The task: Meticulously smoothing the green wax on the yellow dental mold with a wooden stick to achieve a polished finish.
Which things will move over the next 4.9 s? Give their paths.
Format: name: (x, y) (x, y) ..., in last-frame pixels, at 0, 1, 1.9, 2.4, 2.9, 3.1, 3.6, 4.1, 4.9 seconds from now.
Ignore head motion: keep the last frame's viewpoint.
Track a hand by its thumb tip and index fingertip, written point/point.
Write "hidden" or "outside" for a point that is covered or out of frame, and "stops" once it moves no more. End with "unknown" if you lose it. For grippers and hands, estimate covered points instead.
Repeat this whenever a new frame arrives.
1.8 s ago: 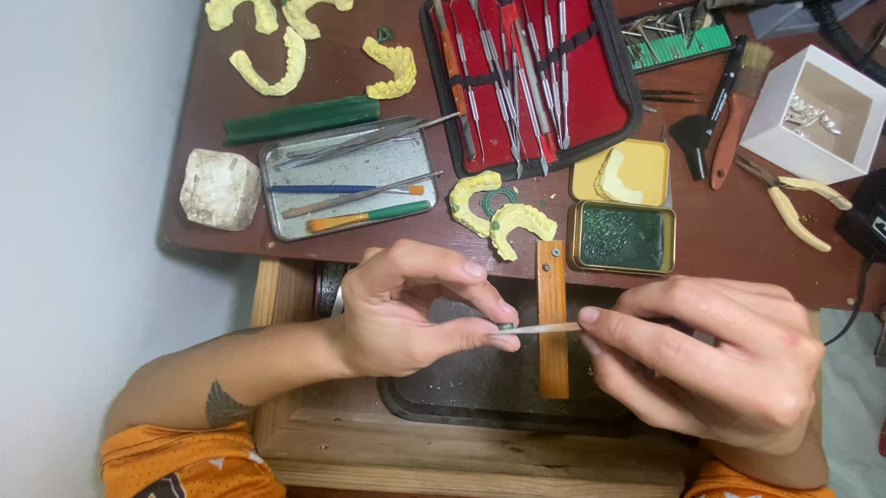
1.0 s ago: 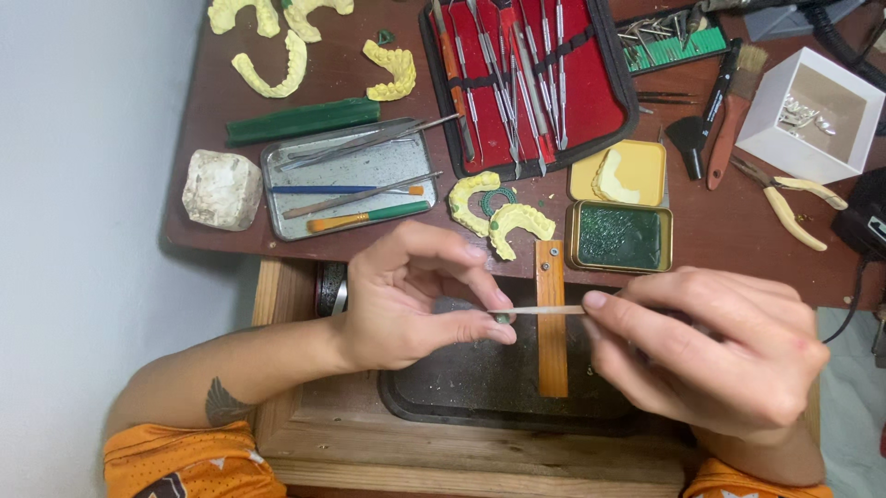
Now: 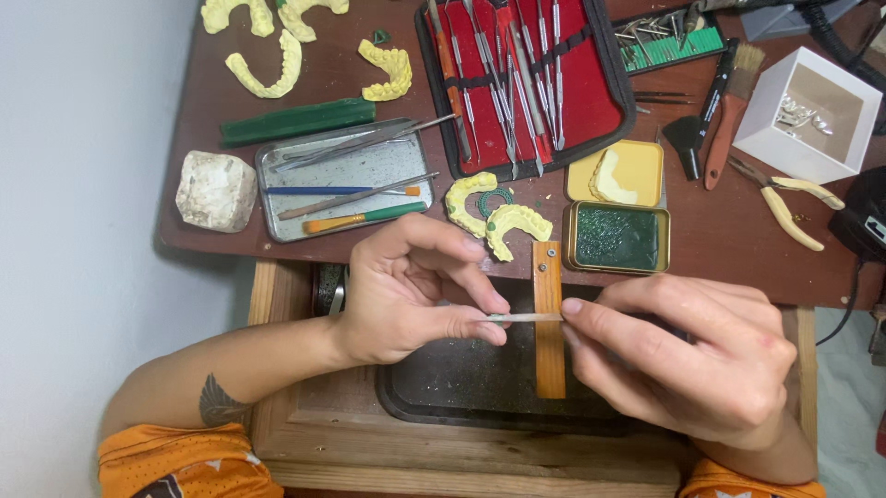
slender pointed filing stick: (545, 317) (577, 303) (551, 317) (544, 318) (544, 318) (550, 322) (562, 316) (546, 323) (545, 321)
small green wax tooth cap: (496, 318) (494, 295) (493, 316) (494, 320) (497, 321) (498, 323) (497, 317) (499, 325) hidden
left hand: (492, 346)/(475, 258) (497, 321)/(476, 297) (502, 341)/(470, 307) (510, 346)/(478, 317) (512, 346)/(481, 318) (508, 344)/(476, 316) (503, 339)/(469, 309) (517, 348)/(487, 322) (519, 340)/(494, 319)
right hand: (569, 313)/(575, 313) (610, 288)/(622, 293) (581, 303)/(591, 311) (575, 312)/(579, 310) (573, 312)/(580, 313) (581, 315)/(587, 318) (594, 308)/(600, 310) (575, 321)/(581, 316) (572, 329)/(578, 314)

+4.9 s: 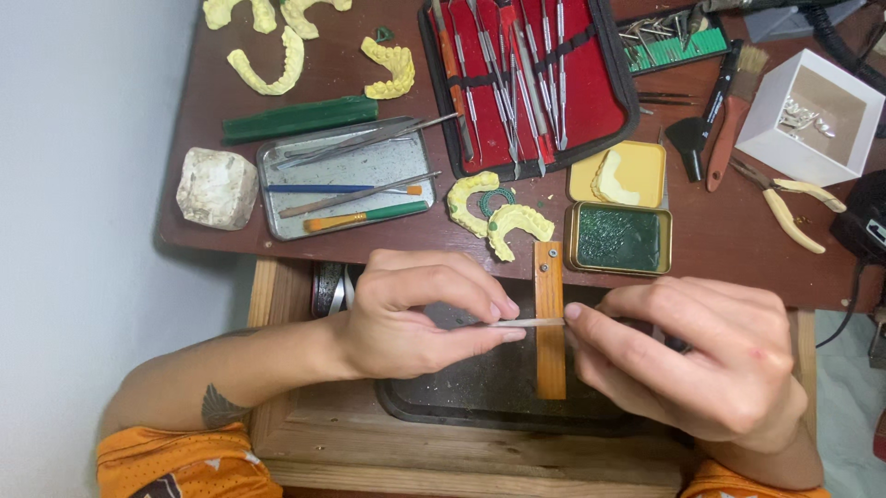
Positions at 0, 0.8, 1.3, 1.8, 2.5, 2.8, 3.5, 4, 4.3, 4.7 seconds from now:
slender pointed filing stick: (547, 322) (553, 319) (554, 322) (622, 291) (614, 185) (611, 184) (633, 194) stops
yellow dental mold: (516, 219) (516, 219) (516, 219) (516, 219) (516, 219) (516, 219) (526, 228) (533, 297) (528, 305) (529, 314)
left hand: (520, 341)/(495, 320) (507, 345)/(478, 299) (505, 348)/(474, 299) (505, 345)/(474, 297) (526, 368)/(532, 364) (508, 363)/(525, 380) (526, 303)/(510, 289) (523, 318)/(505, 299) (512, 327)/(513, 315) (514, 339)/(510, 322)
right hand: (574, 330)/(580, 315) (582, 320)/(587, 315) (582, 323)/(589, 312) (641, 278)/(650, 270) (628, 192)/(622, 187) (629, 190)/(619, 187) (536, 231)/(554, 222) (532, 301)/(556, 293) (521, 312)/(547, 300) (527, 320)/(547, 308)

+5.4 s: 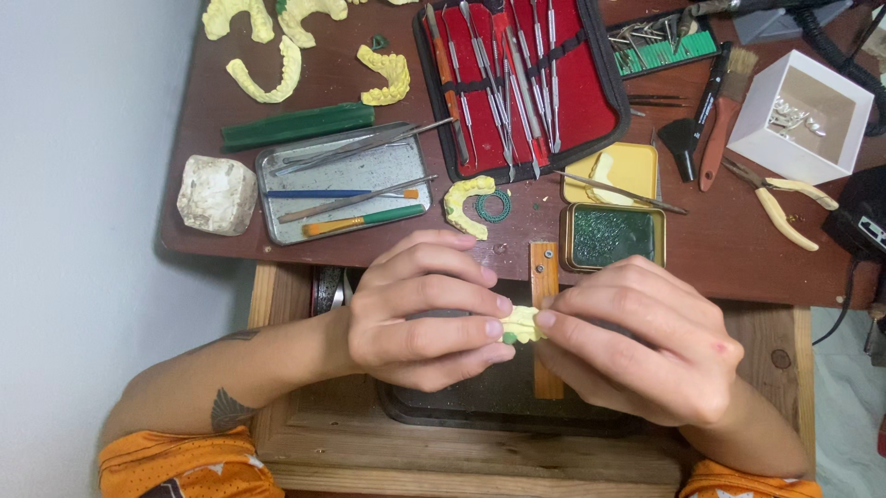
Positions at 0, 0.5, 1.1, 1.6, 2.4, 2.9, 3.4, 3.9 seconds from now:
small green wax tooth cap: (509, 338) (528, 350) hidden hidden (545, 362) (552, 345) (540, 307) (540, 309)
yellow dental mold: (521, 324) (526, 329) (534, 338) (533, 345) (524, 348) (526, 342) (518, 309) (516, 313)
left hand: (511, 349)/(493, 329) (500, 355)/(495, 327) (495, 351)/(499, 337) (475, 356)/(501, 350) (505, 398)/(489, 352) (498, 373)/(490, 338) (500, 408)/(492, 332) (496, 412)/(493, 336)
right hand: (534, 330)/(538, 316) (557, 327)/(559, 317) (568, 337)/(567, 323) (572, 345)/(567, 331) (547, 337)/(554, 310) (552, 329)/(562, 299) (543, 318)/(568, 285) (540, 323)/(568, 296)

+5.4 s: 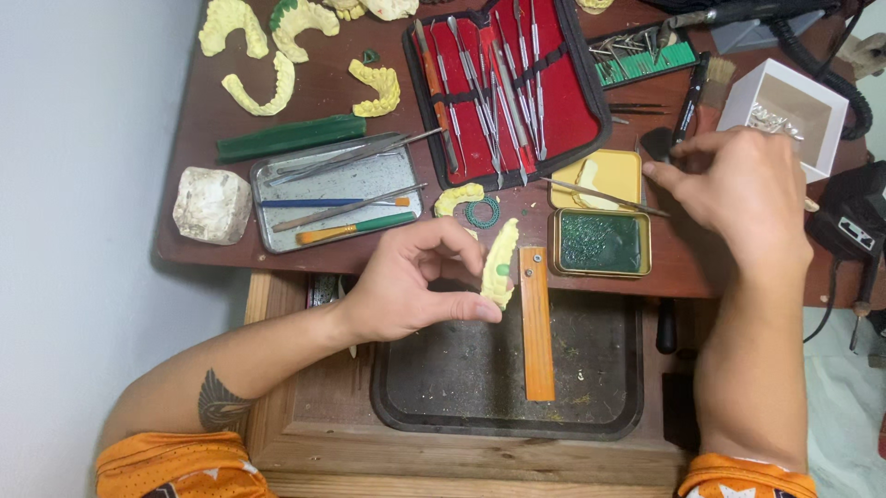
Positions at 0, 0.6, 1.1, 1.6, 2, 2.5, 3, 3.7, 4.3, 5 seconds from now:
small green wax tooth cap: (503, 270) (504, 283) (509, 291) (515, 299) (514, 293) (513, 286) (506, 274) (478, 263) (483, 273) (497, 295)
small green wax tooth cap: hidden hidden hidden hidden hidden hidden hidden (486, 312) (476, 324) (468, 337)
yellow dental mold: (498, 267) (497, 268) (506, 269) (505, 286) (497, 285) (506, 284) (507, 267) (496, 283) (489, 297) (492, 319)
black soft dusting brush: (659, 145) (653, 153) (524, 326) (536, 354) (508, 319) (522, 393) (500, 331) (678, 135) (653, 153) (643, 161)
left hand: (494, 315)/(473, 277) (496, 325)/(474, 286) (500, 337)/(485, 290) (492, 346)/(481, 295) (492, 328)/(476, 280) (492, 333)/(484, 281) (492, 306)/(494, 267) (470, 296)/(471, 258) (462, 301)/(471, 271) (468, 314)/(481, 291)
right hand: (648, 164)/(678, 157) (668, 172)/(687, 172) (558, 360)/(558, 330) (565, 382)/(579, 355) (546, 359)/(549, 324) (555, 404)/(553, 382) (554, 370)/(533, 336) (694, 156)/(711, 169) (654, 156)/(670, 162) (546, 338)/(555, 298)

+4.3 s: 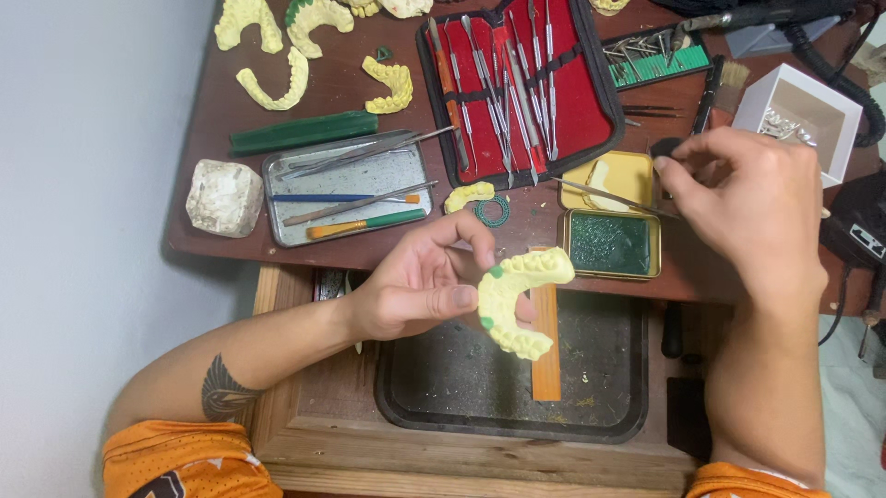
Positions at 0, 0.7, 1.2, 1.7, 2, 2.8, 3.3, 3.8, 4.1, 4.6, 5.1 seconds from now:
small green wax tooth cap: (496, 271) (509, 294) (507, 295) (509, 305) (518, 298) (549, 324) (545, 323) (550, 335) (551, 339) (547, 342) (529, 335)
small green wax tooth cap: (487, 322) (479, 335) (480, 340) (479, 346) (483, 342) (494, 331) (495, 327) (493, 327) (494, 330) (496, 327) (493, 322)
yellow dental mold: (501, 296) (504, 317) (505, 317) (507, 323) (514, 304) (518, 319) (517, 315) (523, 323) (527, 327) (524, 327) (518, 316)
left hand: (474, 299)/(483, 270) (480, 311)/(492, 289) (482, 317)/(492, 293) (482, 326)/(501, 301) (487, 321)/(507, 283) (507, 347)/(507, 314) (506, 347)/(507, 310) (504, 347)/(509, 310) (504, 348)/(511, 313) (504, 345)/(510, 310) (494, 304)/(495, 291)
right hand: (666, 160)/(682, 166) (557, 337)/(567, 298) (558, 343)/(565, 296) (557, 360)/(577, 322) (567, 330)/(580, 316) (542, 316)/(543, 292) (539, 316)/(540, 292) (552, 329)/(557, 304) (554, 331)/(555, 306) (539, 337)/(542, 310) (522, 340)/(543, 317)

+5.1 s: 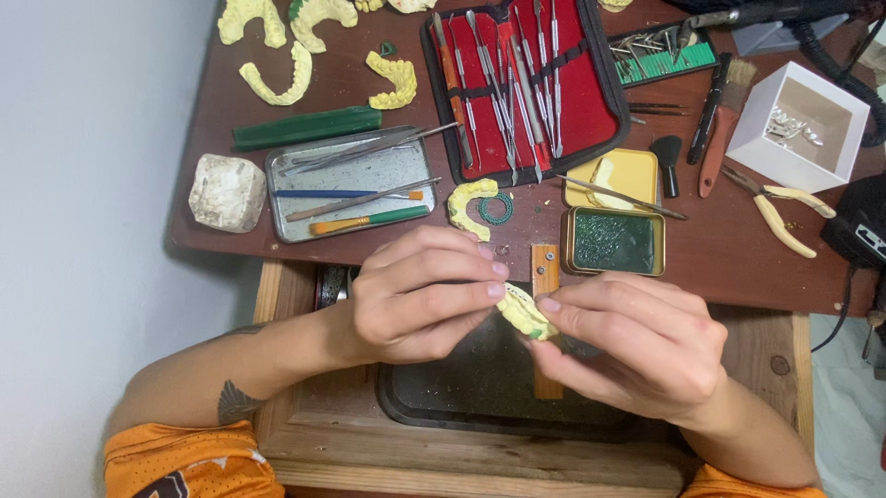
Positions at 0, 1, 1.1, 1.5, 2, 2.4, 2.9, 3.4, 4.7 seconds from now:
slender pointed filing stick: (622, 196) (622, 196) (622, 196) (622, 196) (592, 187) (606, 194) (540, 311) (520, 313) (522, 316)
small green wax tooth cap: (536, 332) (508, 238) (506, 237) (508, 225) stops
small green wax tooth cap: (498, 319) (492, 309) (489, 309) (489, 305) (490, 300) (488, 293) (484, 310) (486, 323) (495, 325)
yellow dental mold: (525, 313) (489, 234) (488, 233) (495, 231) stops
left hand: (499, 301)/(501, 288) (499, 327)/(483, 311) (499, 322)/(479, 313) (494, 301)/(482, 293) (497, 324)/(480, 303) (491, 317)/(483, 291) (493, 336)/(466, 306) (492, 351)/(471, 319) (509, 349)/(450, 328)
right hand: (527, 337)/(548, 314) (506, 248)/(510, 227) (503, 247)/(507, 225) (524, 229)/(532, 212) (603, 196)/(605, 187) (617, 208)/(622, 195) (581, 316)/(569, 306) (559, 319)/(550, 315) (559, 332)/(556, 324)

